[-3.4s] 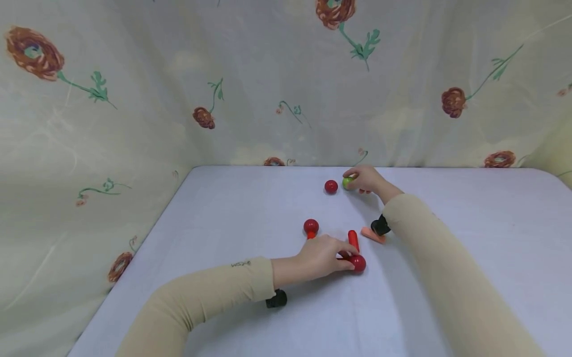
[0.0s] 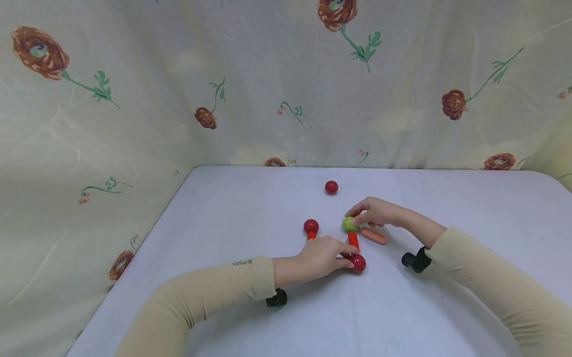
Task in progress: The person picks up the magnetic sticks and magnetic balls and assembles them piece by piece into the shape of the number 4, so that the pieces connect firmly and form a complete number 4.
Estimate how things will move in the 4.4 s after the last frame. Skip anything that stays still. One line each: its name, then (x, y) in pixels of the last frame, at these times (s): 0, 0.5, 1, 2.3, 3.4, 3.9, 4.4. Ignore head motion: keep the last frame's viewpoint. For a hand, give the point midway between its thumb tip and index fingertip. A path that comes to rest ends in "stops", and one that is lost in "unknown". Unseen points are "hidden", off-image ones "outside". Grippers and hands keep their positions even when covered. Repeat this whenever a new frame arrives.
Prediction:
pink magnetic stick: (374, 236) (374, 236) (374, 236) (374, 237) (374, 250) (376, 268) (372, 274)
left hand: (357, 255) (357, 255) (358, 256) (339, 258) stops
right hand: (350, 218) (350, 220) (352, 221) (369, 231) (372, 246) (374, 262) (371, 271)

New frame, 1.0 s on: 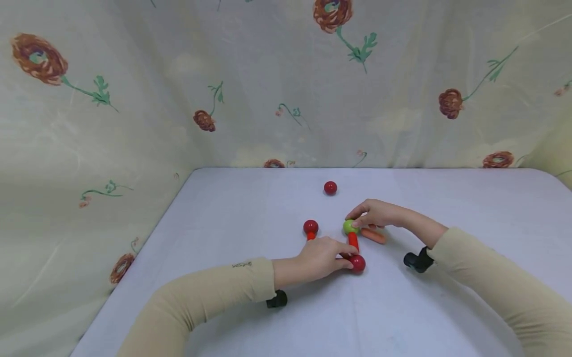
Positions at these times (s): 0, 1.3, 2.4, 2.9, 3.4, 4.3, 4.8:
pink magnetic stick: (374, 236) (373, 237) (372, 250) (374, 267) (371, 274) (369, 280) (363, 281)
left hand: (357, 255) (338, 258) (339, 258) (339, 258) (340, 254) stops
right hand: (351, 221) (368, 230) (371, 246) (373, 262) (370, 270) (366, 268) (362, 273)

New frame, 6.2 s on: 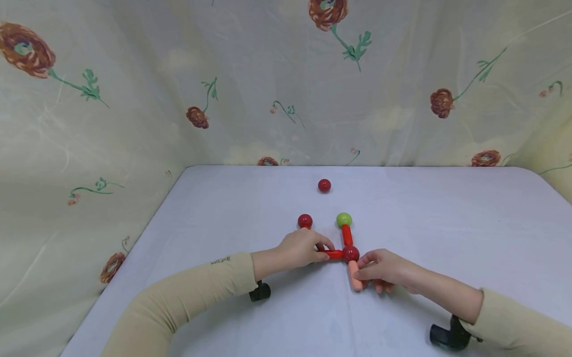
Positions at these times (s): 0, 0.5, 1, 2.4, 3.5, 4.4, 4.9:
red magnetic ball: (324, 185) (324, 185) (324, 185) (324, 187) (343, 194) (363, 251) (364, 282)
right hand: (356, 267) (364, 217) (343, 184) (326, 186) (344, 195) (362, 249) (361, 276)

